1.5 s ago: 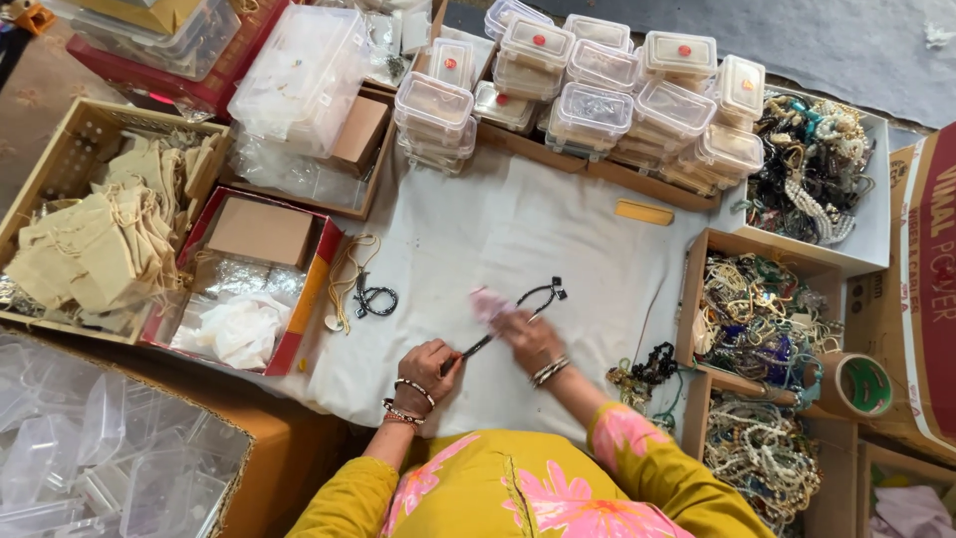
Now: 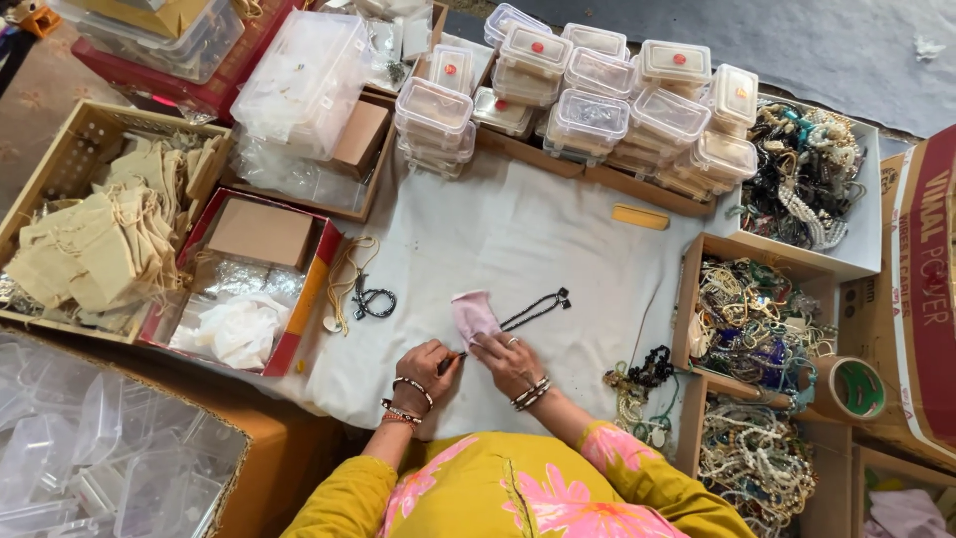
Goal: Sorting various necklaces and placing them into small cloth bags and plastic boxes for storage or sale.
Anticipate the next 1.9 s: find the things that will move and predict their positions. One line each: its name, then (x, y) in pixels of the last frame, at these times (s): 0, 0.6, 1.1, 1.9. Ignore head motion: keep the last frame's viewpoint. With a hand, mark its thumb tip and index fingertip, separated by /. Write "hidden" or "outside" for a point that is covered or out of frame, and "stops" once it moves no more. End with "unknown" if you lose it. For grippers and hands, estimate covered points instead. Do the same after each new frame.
small pink cloth: (474, 317) (549, 274) (556, 278) (568, 278)
right hand: (496, 350)/(478, 339) (540, 308)/(536, 295) (569, 314)/(548, 301) (586, 316)/(559, 299)

